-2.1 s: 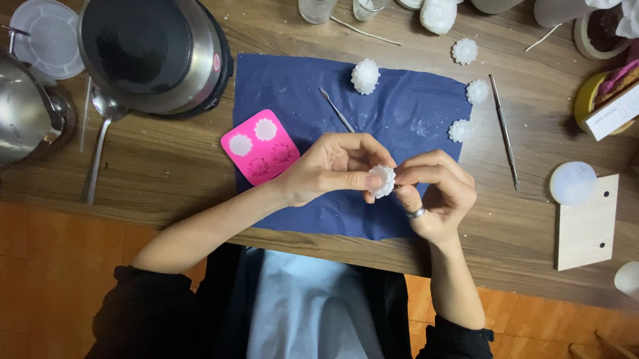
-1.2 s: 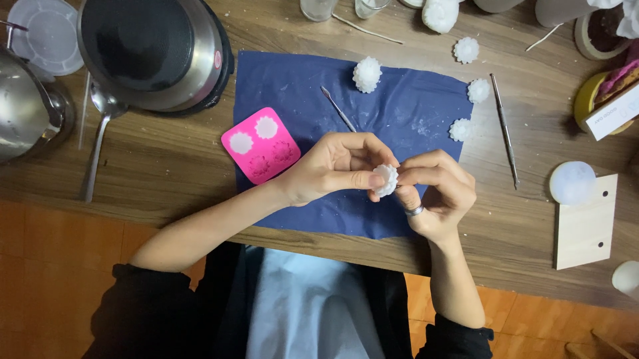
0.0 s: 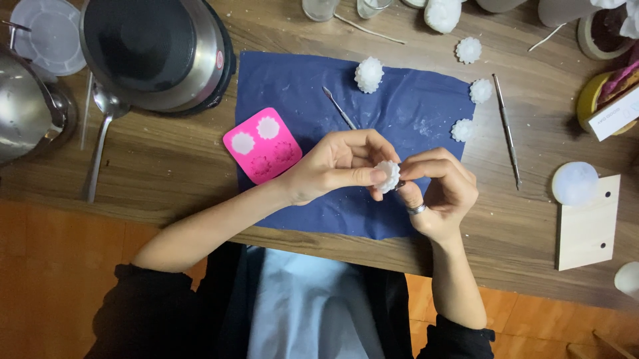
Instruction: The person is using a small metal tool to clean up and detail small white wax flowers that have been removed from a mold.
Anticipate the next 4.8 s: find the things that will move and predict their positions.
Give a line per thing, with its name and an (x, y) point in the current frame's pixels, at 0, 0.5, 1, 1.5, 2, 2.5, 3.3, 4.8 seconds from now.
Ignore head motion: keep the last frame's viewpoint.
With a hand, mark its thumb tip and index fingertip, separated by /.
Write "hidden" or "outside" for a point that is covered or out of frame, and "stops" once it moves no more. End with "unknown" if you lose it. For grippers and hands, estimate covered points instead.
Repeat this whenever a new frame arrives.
right hand: (398, 180)/(400, 175) (392, 180)/(400, 181) (399, 182)/(410, 180) (398, 180)/(405, 178) (392, 183)/(398, 181) (389, 192)/(395, 186) (397, 177)/(401, 176) (400, 190)/(400, 183)

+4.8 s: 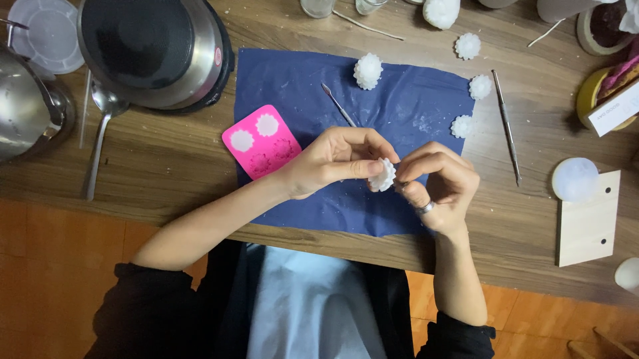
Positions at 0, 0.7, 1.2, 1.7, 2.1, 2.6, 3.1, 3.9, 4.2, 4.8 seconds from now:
small flat metal blade: (397, 181) (397, 177) (394, 177) (398, 178) (400, 179) (400, 175) (398, 173) (408, 176) (418, 177) (416, 179)
left hand: (382, 168)/(397, 161) (382, 167)/(397, 162) (382, 166)/(396, 160) (384, 168)/(396, 164) (383, 171)/(396, 153) (384, 173)/(395, 159) (385, 171)/(394, 163) (383, 170)/(390, 161) (385, 174)/(388, 168) (378, 174)/(384, 183)
right hand: (399, 185)/(400, 178) (391, 172)/(396, 171) (387, 172)/(390, 172) (388, 189)/(389, 187) (406, 180)/(402, 176) (397, 173)/(402, 170) (396, 172)/(399, 170) (411, 172)/(409, 176) (421, 179)/(410, 183) (401, 194)/(405, 193)

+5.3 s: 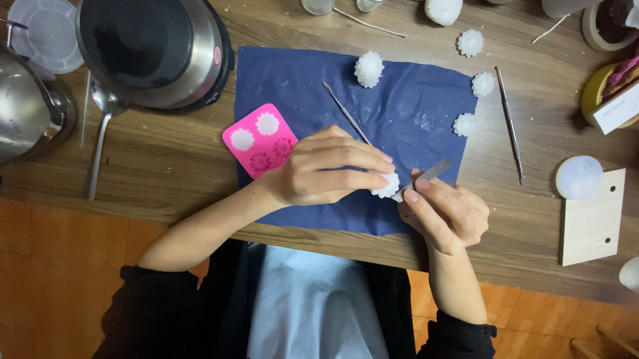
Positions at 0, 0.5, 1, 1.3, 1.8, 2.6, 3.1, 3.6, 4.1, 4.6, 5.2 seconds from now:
white wax flower: (386, 183) (378, 172) (373, 150) (377, 146) (380, 150) (379, 153) (378, 153) (382, 142) (388, 146) (389, 159) (369, 127)
small flat metal blade: (421, 179) (434, 176) (429, 163) (427, 158) (418, 159) (403, 159) (401, 156) (416, 151) (425, 148) (435, 160) (403, 130)
left hand: (380, 176)/(388, 186) (386, 170)/(400, 169) (381, 155)/(389, 149) (384, 149)/(393, 140) (386, 153)/(399, 143) (387, 157)/(396, 149) (388, 160)/(395, 149) (389, 164)/(399, 123) (386, 165)/(399, 123) (390, 182)/(400, 139) (367, 125)/(381, 117)
right hand: (408, 193)/(406, 192) (432, 171)/(438, 173) (453, 151)/(461, 151) (442, 146)/(448, 144) (421, 152)/(411, 155) (423, 157)/(408, 157) (422, 154)/(406, 156) (435, 147)/(420, 149) (425, 146)/(430, 145) (443, 145)/(437, 148) (409, 133)/(404, 124)

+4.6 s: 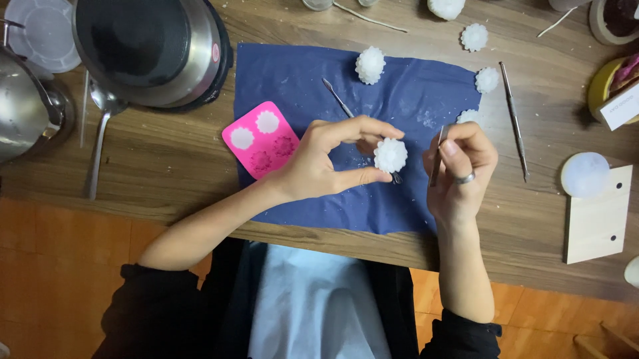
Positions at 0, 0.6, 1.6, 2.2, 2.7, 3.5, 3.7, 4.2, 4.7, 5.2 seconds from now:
white wax flower: (390, 156) (369, 123) (330, 55) (334, 63) stops
white wax flower: (469, 119) (469, 119) (469, 119) (469, 119) (469, 119) (362, 122) (369, 134) (371, 139) (378, 155) (377, 158)
small flat metal blade: (437, 156) (404, 126) hidden hidden hidden (419, 147) (399, 148) (408, 154) (413, 158) (412, 162)
left hand: (391, 179)/(400, 135) (368, 120)/(381, 112) (334, 60)/(350, 45) (459, 126)/(476, 112) (477, 140)/(519, 117) (373, 138)/(377, 117) (379, 144)/(381, 132) (373, 144)/(376, 125) (379, 162)/(383, 143) (380, 164)/(385, 147)
right hand: (445, 141)/(439, 144) (410, 128)/(406, 120) (390, 149)/(394, 149) (373, 160)/(380, 154) (370, 158)/(374, 145) (428, 135)/(428, 133) (402, 146)/(402, 148) (409, 154)/(405, 155) (409, 160)/(409, 162) (408, 161)/(402, 166)

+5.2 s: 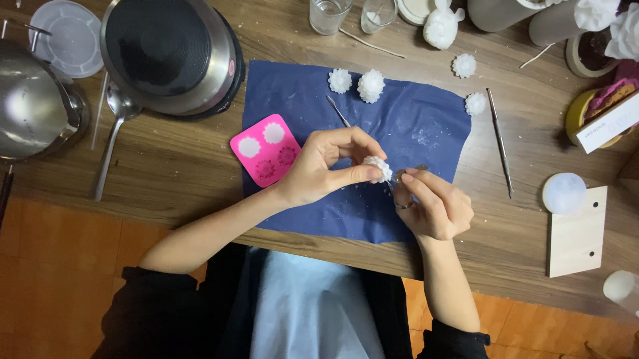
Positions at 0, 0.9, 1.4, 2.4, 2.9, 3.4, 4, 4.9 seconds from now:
white wax flower: (377, 170) (381, 175) (383, 180) (378, 184) (378, 184) (378, 186) (378, 187) (377, 178)
small flat metal blade: (410, 174) (411, 176) (412, 177) (393, 185) (393, 184) (393, 188) (391, 192) (388, 184)
left hand: (382, 174)/(387, 158) (382, 178)/(391, 161) (385, 182)/(394, 168) (382, 176)/(393, 170) (382, 178)/(393, 171) (383, 178)/(392, 173) (382, 178)/(392, 174) (383, 175)/(389, 167)
right hand: (406, 173)/(401, 177) (406, 177)/(398, 181) (407, 182)/(399, 184) (394, 181)/(392, 176) (392, 182)/(392, 178) (388, 188)/(389, 183) (383, 190)/(389, 187) (383, 180)/(386, 180)

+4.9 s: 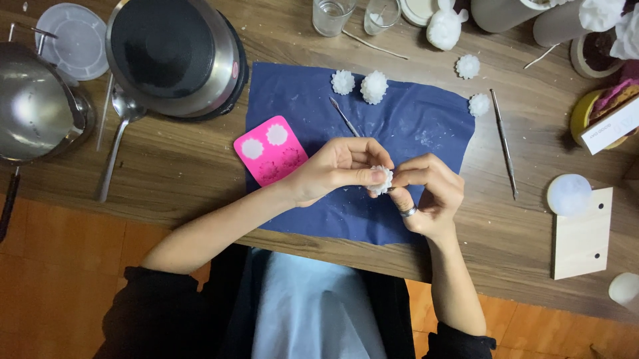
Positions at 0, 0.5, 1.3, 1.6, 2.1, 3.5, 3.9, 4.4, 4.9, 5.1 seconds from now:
right hand: (387, 182)/(389, 182) (400, 178)/(402, 176) (391, 176)/(391, 175) (390, 180)/(391, 177) (391, 182)/(396, 177) (392, 183)/(395, 179) (398, 177)/(401, 176) (394, 178)/(398, 175) (392, 180)/(395, 177) (396, 187)/(397, 182)

